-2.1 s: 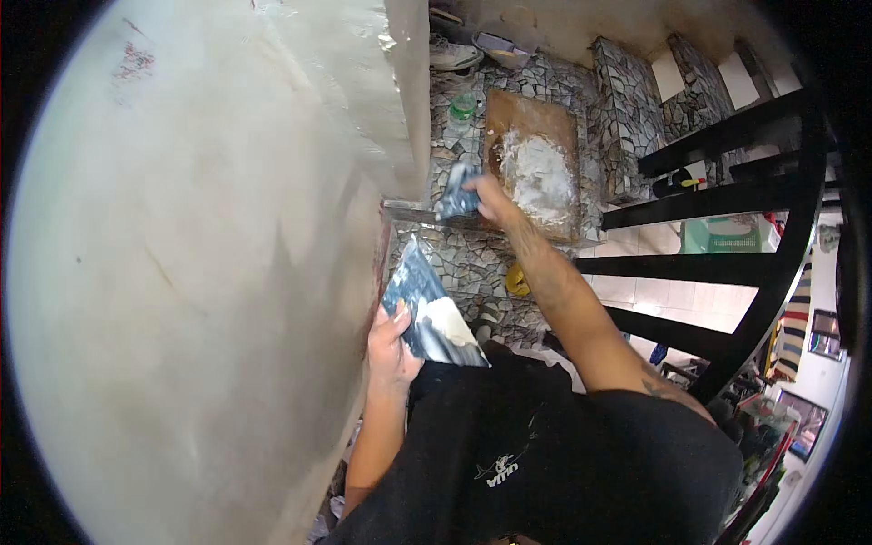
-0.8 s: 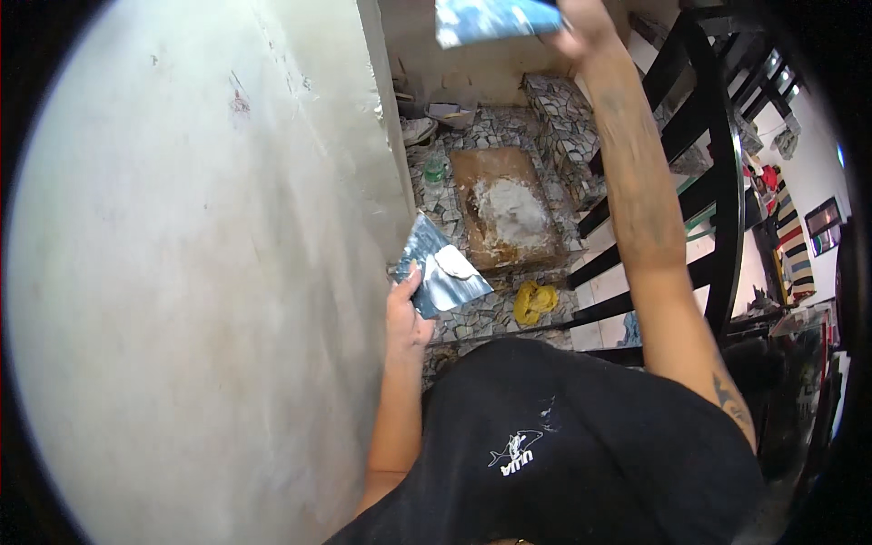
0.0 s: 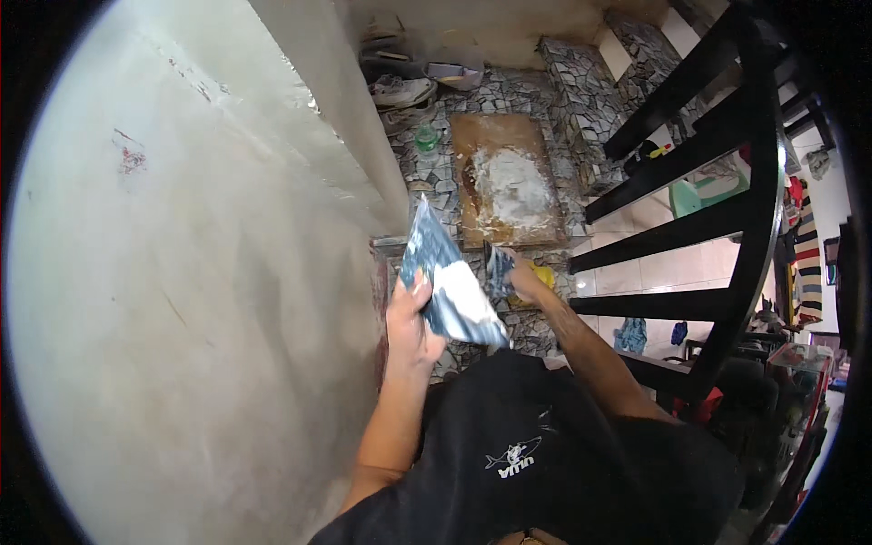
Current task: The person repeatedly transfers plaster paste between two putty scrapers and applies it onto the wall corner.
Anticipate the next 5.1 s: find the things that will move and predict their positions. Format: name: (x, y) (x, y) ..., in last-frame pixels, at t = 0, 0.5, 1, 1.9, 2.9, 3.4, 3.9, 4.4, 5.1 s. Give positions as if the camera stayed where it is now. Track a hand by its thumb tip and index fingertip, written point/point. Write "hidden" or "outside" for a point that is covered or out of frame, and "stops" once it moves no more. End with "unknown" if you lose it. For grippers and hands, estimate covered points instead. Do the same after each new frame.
blue steel putty scraper: (447, 279) (372, 328) (315, 366) (479, 250) (522, 244) (467, 278) (381, 346) (368, 353) (375, 354)
dark steel putty scraper: (500, 271) (373, 152) (283, 73) (552, 272) (548, 243) (513, 221) (378, 171) (341, 156) (271, 122)
right hand: (509, 274)/(496, 251) (374, 137)/(369, 136) (276, 51)/(273, 57) (551, 298)/(556, 266) (566, 250)/(547, 237) (518, 221)/(509, 207) (380, 158)/(380, 158) (336, 134)/(334, 135) (262, 64)/(259, 72)

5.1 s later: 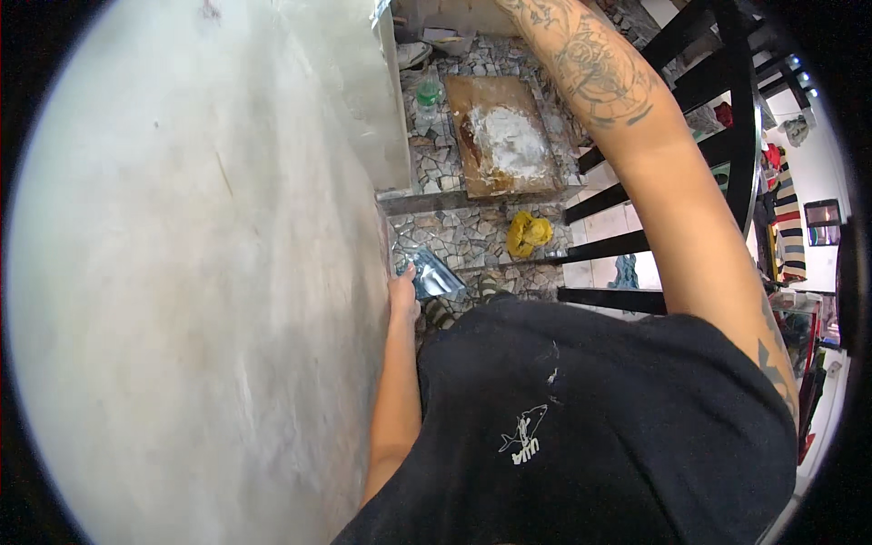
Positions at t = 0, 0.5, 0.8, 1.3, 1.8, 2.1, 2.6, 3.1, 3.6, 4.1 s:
blue steel putty scraper: (429, 272) (442, 196) (511, 149) (518, 165) (444, 173) (413, 187) (410, 198) (439, 176) (500, 105) (548, 109)
dark steel putty scraper: (380, 10) (552, 80) (574, 141) (548, 153) (435, 83) (409, 68) (399, 27) outside (615, 28) (601, 136)
left hand: (412, 268)/(412, 268) (428, 194)/(429, 185) (499, 148)/(499, 140) (508, 166)/(505, 158) (430, 178)/(425, 163) (394, 190)/(395, 178) (391, 201)/(393, 187) (421, 177)/(427, 161) (489, 105)/(481, 92) (543, 107)/(535, 97)
right hand: outside (575, 81)/(561, 63) (574, 159)/(566, 130) (561, 175)/(548, 153) (444, 82)/(439, 78) (411, 59)/(406, 58) (401, 10)/(393, 16) outside (632, 44)/(635, 32) (612, 149)/(623, 147)

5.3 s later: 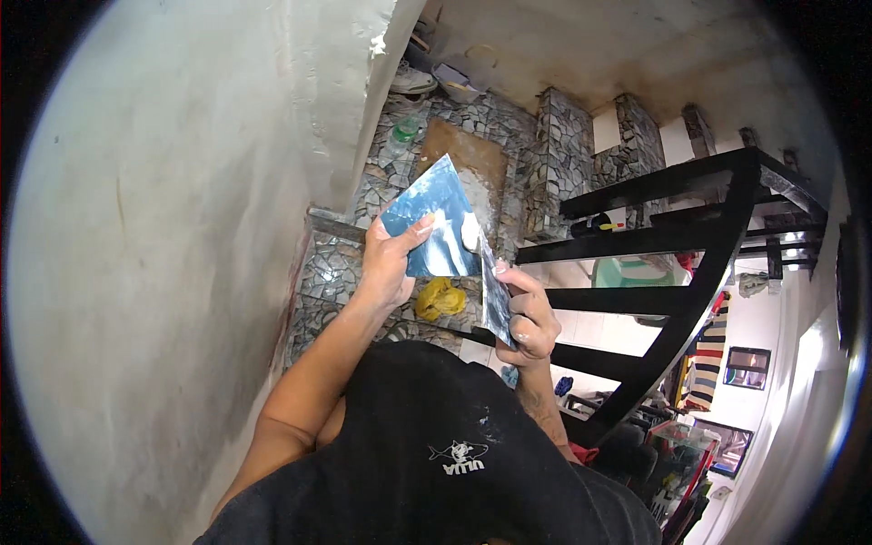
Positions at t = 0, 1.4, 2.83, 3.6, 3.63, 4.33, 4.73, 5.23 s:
blue steel putty scraper: (436, 225) (294, 285) (297, 318) (390, 230) (388, 230) (374, 268) (349, 256) (332, 245)
dark steel putty scraper: (495, 293) (401, 111) hidden (471, 284) (468, 287) (416, 258) (373, 159) (380, 118)
left hand: (432, 222)/(428, 202) (273, 288)/(275, 263) (274, 320)/(275, 289) (384, 225)/(384, 209) (381, 226)/(382, 210) (341, 273)/(338, 248) (326, 258)/(328, 233) (323, 250)/(322, 225)
right hand: (508, 315)/(520, 327) (398, 106)/(391, 111) unknown

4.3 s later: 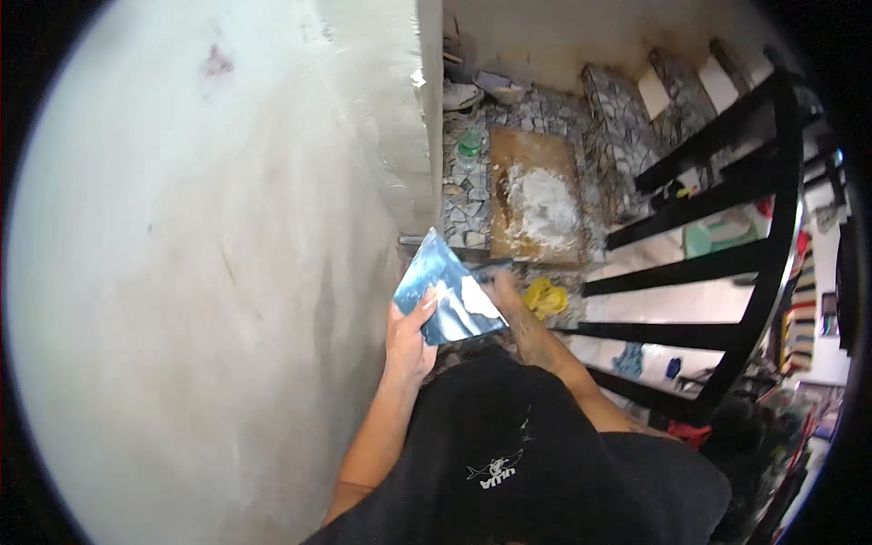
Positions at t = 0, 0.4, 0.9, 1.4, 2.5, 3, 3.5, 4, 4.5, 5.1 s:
blue steel putty scraper: (447, 293) (424, 288) (408, 284) (418, 304) (407, 385) (358, 380) (495, 268) (542, 287) (480, 304) (414, 315)
dark steel putty scraper: (490, 270) (426, 193) (418, 159) (436, 132) (450, 36) (505, 269) (553, 254) (535, 190) hidden (377, 63)
left hand: (421, 303)/(414, 284) (406, 295)/(403, 274) (402, 289)/(396, 270) (404, 312)/(404, 290) (391, 404)/(387, 375) (340, 393)/(329, 349) (485, 271)/(482, 242) (536, 293)/(525, 271) (468, 309)/(459, 292) (403, 311)/(411, 318)
right hand: (460, 282)/(466, 278) (430, 192)/(434, 193) (416, 154)/(433, 166) (425, 122)/(449, 139) (418, 32)/(454, 43) (536, 323)/(532, 251) (572, 277)/(555, 249) (553, 197)/(543, 189) unknown

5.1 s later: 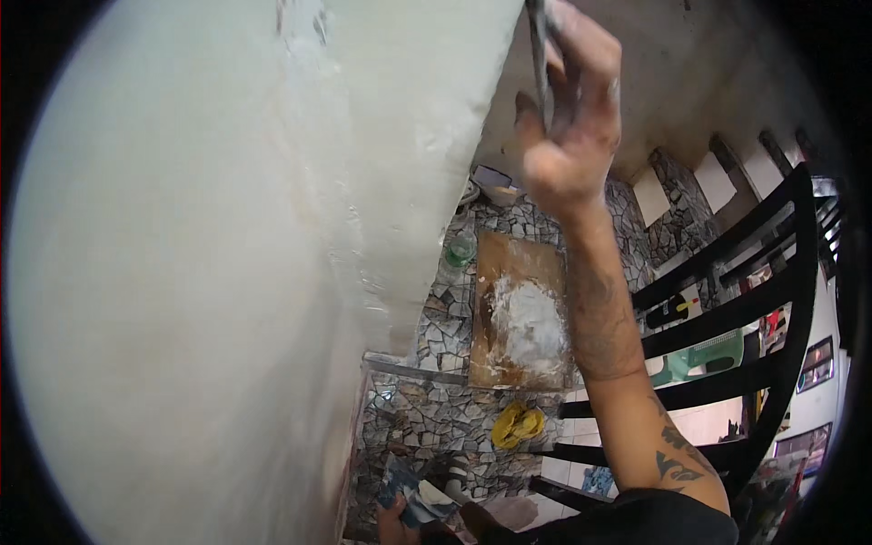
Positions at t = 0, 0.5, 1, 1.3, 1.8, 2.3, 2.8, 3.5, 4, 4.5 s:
blue steel putty scraper: (413, 493) (402, 472) (409, 455) (446, 419) (610, 448) (614, 418) (557, 429) (585, 447) (592, 443) outside
dark steel putty scraper: (540, 57) (442, 264) (430, 317) (507, 369) (647, 445) (640, 395) (588, 440) (627, 450) (631, 465) (623, 451)
left hand: (400, 492)/(406, 491) (396, 487)/(377, 478) (400, 467)/(389, 454) (436, 435)/(425, 426) (611, 451)/(603, 433) (605, 409)/(602, 404) (547, 414)/(547, 414) (572, 445)/(571, 435) (580, 448)/(567, 437) outside
right hand: (532, 86)/(560, 4) (434, 276)/(433, 266) (428, 337)/(426, 326) (511, 406)/(526, 368) (646, 464)/(651, 445) (653, 405)/(643, 384) (608, 443)/(585, 439) (633, 461)/(627, 445) (644, 477)/(626, 470) (637, 477)/(642, 413)

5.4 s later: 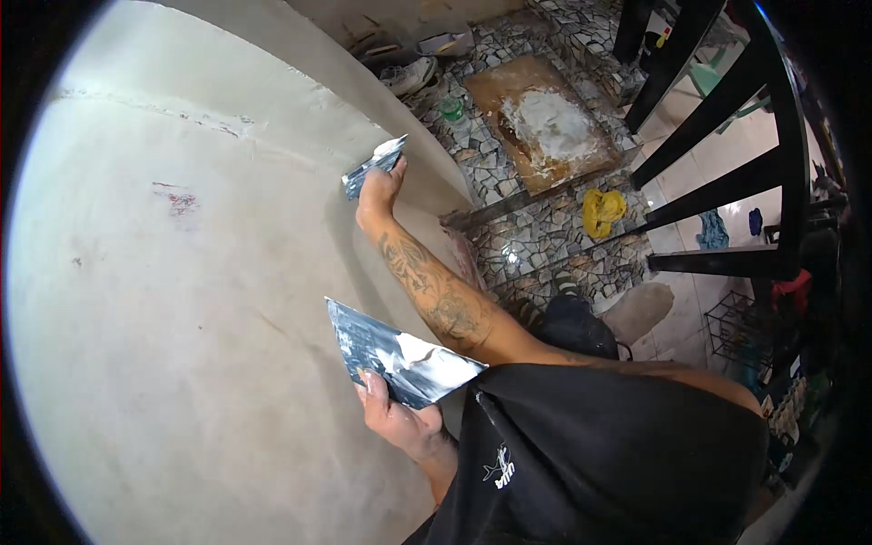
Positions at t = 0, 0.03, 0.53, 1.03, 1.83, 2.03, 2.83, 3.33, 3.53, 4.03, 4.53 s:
blue steel putty scraper: (396, 356) (396, 356) (385, 378) (368, 427) (394, 347) (414, 335) (400, 345) (418, 409) (413, 405) (413, 410) (405, 425)
dark steel putty scraper: (373, 166) (373, 165) (366, 138) (315, 94) (424, 369) (455, 300) (475, 230) (386, 187) (388, 160) (366, 121) (270, 142)
left hand: (371, 375)/(368, 352) (371, 374)/(368, 351) (360, 396)/(354, 369) (335, 450)/(336, 417) (377, 357)/(376, 337) (394, 344)/(396, 326) (382, 363)/(376, 352) (387, 424)/(384, 401) (390, 424)/(381, 401) (384, 427)/(380, 406) (382, 434)/(379, 408)
right hand: (376, 171)/(394, 150) (377, 169)/(395, 148) (354, 142)/(387, 134) (290, 110)/(344, 95) (461, 381)/(415, 394) (506, 316)/(454, 330) (495, 250)/(475, 207) (392, 190)/(409, 169) (374, 173)/(400, 155) (333, 144)/(386, 126) (287, 133)/(321, 94)

